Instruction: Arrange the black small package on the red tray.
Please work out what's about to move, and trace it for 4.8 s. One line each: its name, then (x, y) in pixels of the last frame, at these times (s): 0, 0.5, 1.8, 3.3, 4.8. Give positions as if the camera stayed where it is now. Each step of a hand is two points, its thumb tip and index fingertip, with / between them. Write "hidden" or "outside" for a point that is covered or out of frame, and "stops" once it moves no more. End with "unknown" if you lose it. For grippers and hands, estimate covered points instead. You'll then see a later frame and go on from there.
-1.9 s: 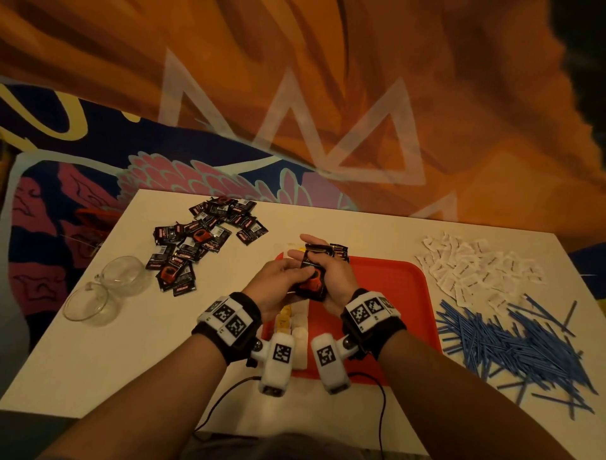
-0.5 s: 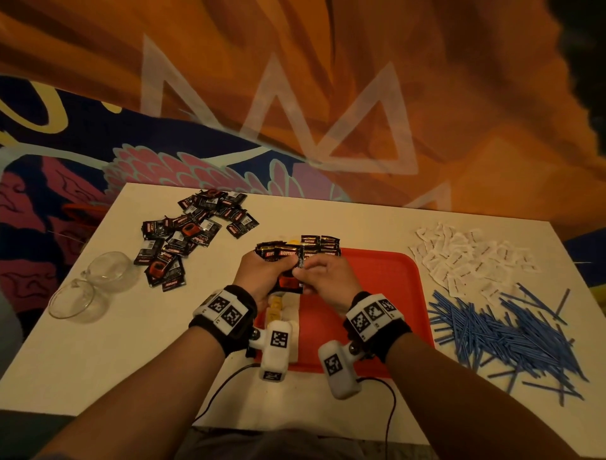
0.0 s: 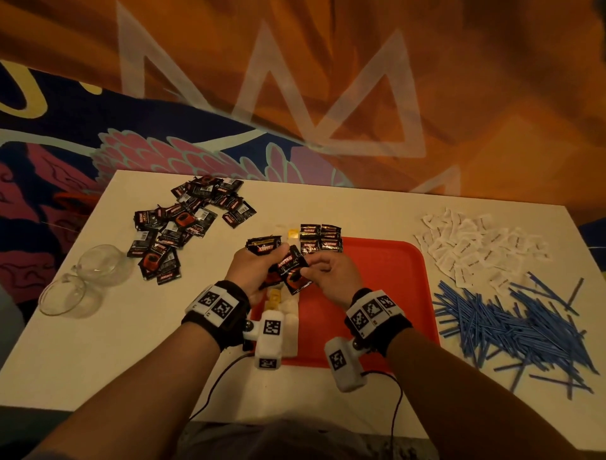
stack of black coffee sachets: (266, 254) (260, 266) (269, 262) hidden (295, 248)
black coffee sachet: (293, 268) (310, 267) (311, 252) stops
left hand: (287, 248)/(286, 247) (270, 250)/(273, 255) (282, 257)/(278, 254) (306, 279)/(315, 256) (297, 246)/(299, 257)
right hand: (302, 271)/(303, 265) (318, 268)/(321, 265) (292, 266)/(296, 267) (338, 262)/(345, 262) (337, 257)/(342, 253)

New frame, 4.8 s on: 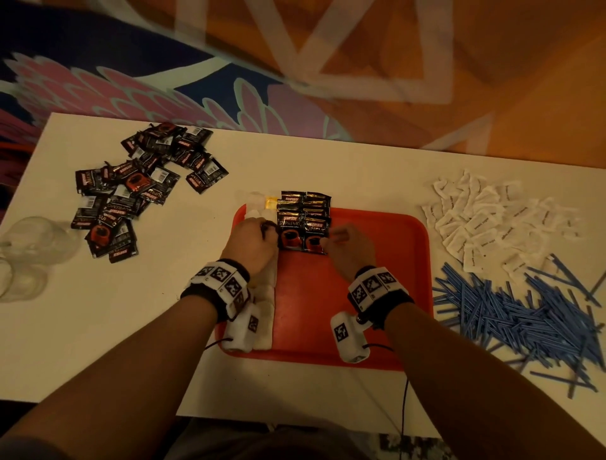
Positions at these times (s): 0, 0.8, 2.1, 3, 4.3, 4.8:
stack of black coffee sachets: (269, 227) (231, 234) (212, 250) hidden hidden hidden
black coffee sachet: hidden (261, 257) (289, 242) stops
black coffee sachet: hidden hidden hidden (253, 252) (315, 243) (315, 243)
left hand: (271, 224)/(273, 238) (257, 226)/(256, 224) (223, 234)/(224, 236) (250, 233)/(251, 224) (277, 271)/(292, 240) (266, 255)/(268, 232)
right hand: (322, 237)/(329, 231) (263, 263)/(268, 257) (295, 248)/(306, 248) (253, 264)/(255, 259) (321, 249)/(332, 245) (323, 245)/(332, 243)

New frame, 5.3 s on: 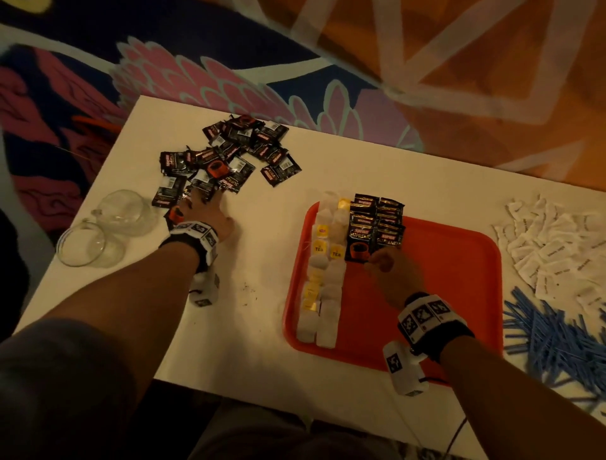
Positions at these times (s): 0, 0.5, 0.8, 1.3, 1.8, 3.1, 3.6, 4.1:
bunch of black coffee sachets: (185, 211) (213, 246) (209, 252) (219, 256) (221, 268) (201, 271) (213, 278) (207, 296)
left hand: (231, 221)/(216, 193) (242, 282)/(242, 254) (200, 281)/(191, 249) (230, 271)/(208, 245) (222, 278)/(213, 262) (205, 273)/(199, 256) (229, 263)/(241, 251) (218, 288)/(227, 281)
right hand: (366, 261)/(371, 259) (282, 261)/(284, 257) (246, 245)/(248, 226) (235, 272)/(236, 251) (230, 280)/(240, 268) (217, 277)/(217, 267) (234, 252)/(240, 258) (235, 275)/(246, 279)

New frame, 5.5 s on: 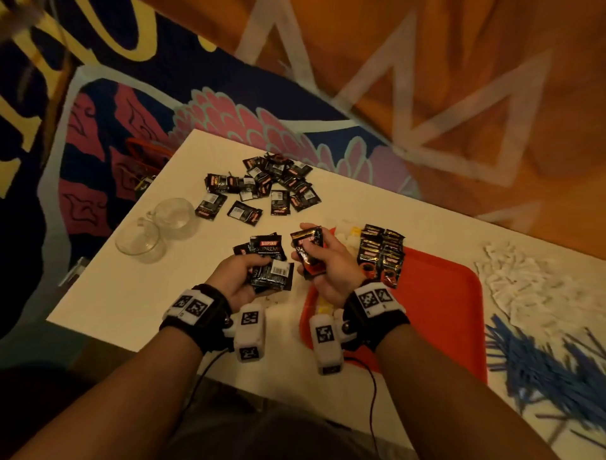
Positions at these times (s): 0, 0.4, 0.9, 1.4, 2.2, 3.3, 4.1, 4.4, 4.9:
bunch of black coffee sachets: (266, 263) (310, 253) (342, 247) (352, 246) (347, 243) (351, 241) (344, 237) (351, 240) (339, 251)
black coffee sachet: (309, 250) (367, 253) (403, 254) (402, 253) (401, 252) hidden (398, 250) (405, 241) (401, 246)
left hand: (269, 263)/(276, 259) (317, 255)/(325, 254) (339, 230)/(346, 233) (357, 228)/(365, 233) (351, 239)/(350, 231) (349, 232)/(357, 228) (345, 230)/(337, 224) (353, 235)/(356, 231) (343, 219)/(356, 230)
right hand: (304, 244)/(302, 227) (353, 263)/(364, 242) (375, 246)/(388, 246) (364, 278)/(356, 251) (390, 252)/(398, 237) (346, 248)/(359, 224) (390, 245)/(396, 232) (379, 232)/(389, 222) (350, 270)/(340, 253)

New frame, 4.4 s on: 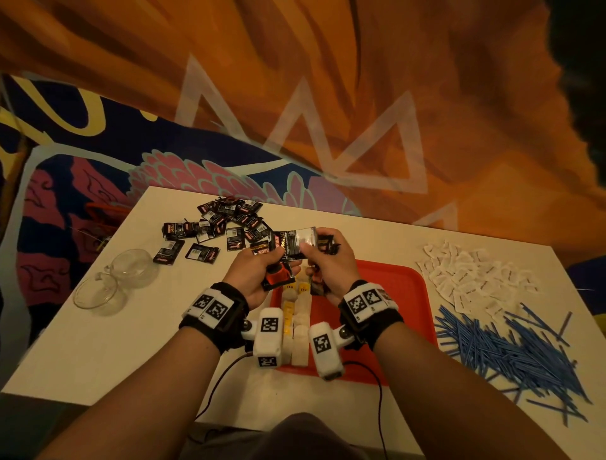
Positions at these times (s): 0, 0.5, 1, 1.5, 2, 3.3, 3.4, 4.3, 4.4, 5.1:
bunch of black coffee sachets: (282, 256) (272, 267) (274, 262) (290, 261) (301, 266) (293, 266) (292, 267) (307, 262) (314, 262) (297, 268)
black coffee sachet: (326, 248) (322, 253) (317, 258) hidden hidden hidden hidden hidden hidden hidden
left hand: (283, 252)/(288, 248) (271, 240)/(287, 247) (279, 251)/(278, 251) (280, 245)/(286, 245) (296, 252)/(292, 250) (295, 251)/(312, 251) (297, 253)/(312, 252) (323, 264)/(333, 261) (322, 259)/(331, 255) (313, 266)/(312, 265)
right hand: (302, 245)/(310, 235) (283, 282)/(271, 268) (300, 262)/(299, 243) (290, 260)/(295, 253) (298, 238)/(293, 238) (280, 290)/(276, 249) (275, 294)/(273, 254) (294, 284)/(310, 224) (313, 256)/(335, 231) (325, 298)/(327, 293)

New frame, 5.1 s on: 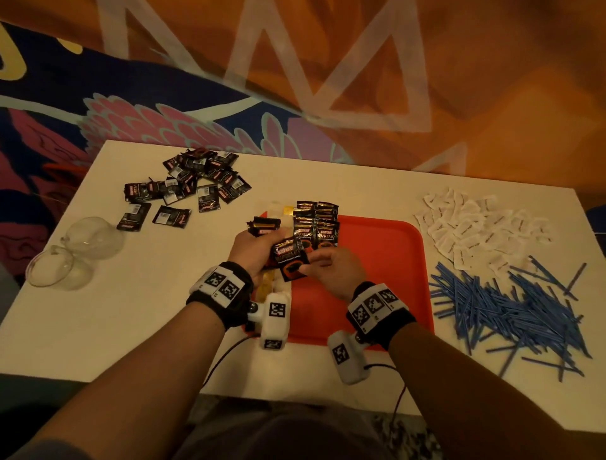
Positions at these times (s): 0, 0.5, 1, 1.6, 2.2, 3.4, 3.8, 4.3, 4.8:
bunch of black coffee sachets: (266, 234) (244, 271) (231, 278) (263, 256) (271, 242) (271, 259) (280, 250) (267, 240) (242, 261)
black coffee sachet: (291, 258) (306, 250) (303, 246) (305, 238) (305, 238) (305, 238) (305, 238) (305, 238) hidden
black coffee sachet: hidden hidden hidden hidden (296, 260) (326, 251) (325, 240) stops
black coffee sachet: hidden hidden hidden hidden hidden hidden hidden (285, 256) (301, 258)
left hand: (285, 231)/(284, 230) (250, 259)/(261, 256) (237, 267)/(248, 263) (280, 254)/(274, 250) (292, 240)/(292, 237) (276, 253)/(280, 249) (290, 244)/(287, 241) (288, 234)/(287, 236) (250, 242)/(256, 248)
right hand: (301, 267)/(304, 260) (313, 255)/(317, 253) (309, 253)/(315, 252) (280, 264)/(284, 261) (301, 266)/(306, 259) (334, 254)/(339, 251) (309, 252)/(315, 253) (292, 262)/(295, 255) (312, 263)/(314, 258)

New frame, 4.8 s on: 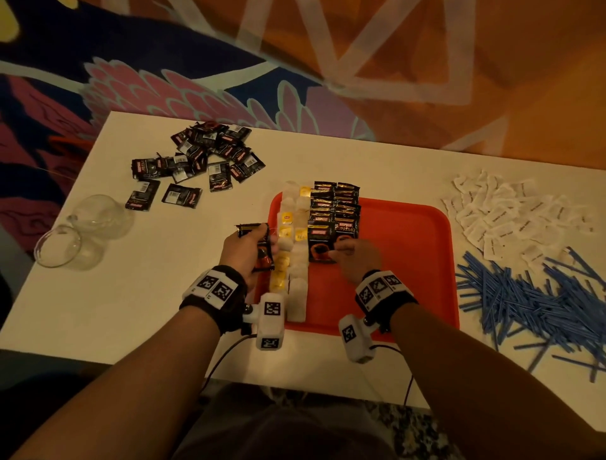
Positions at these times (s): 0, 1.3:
bunch of black coffee sachets: (258, 246) (273, 237)
black coffee sachet: (320, 244) (319, 229)
left hand: (265, 226)/(272, 232) (286, 227)/(283, 225)
right hand: (331, 250)/(333, 243) (293, 246)/(298, 249)

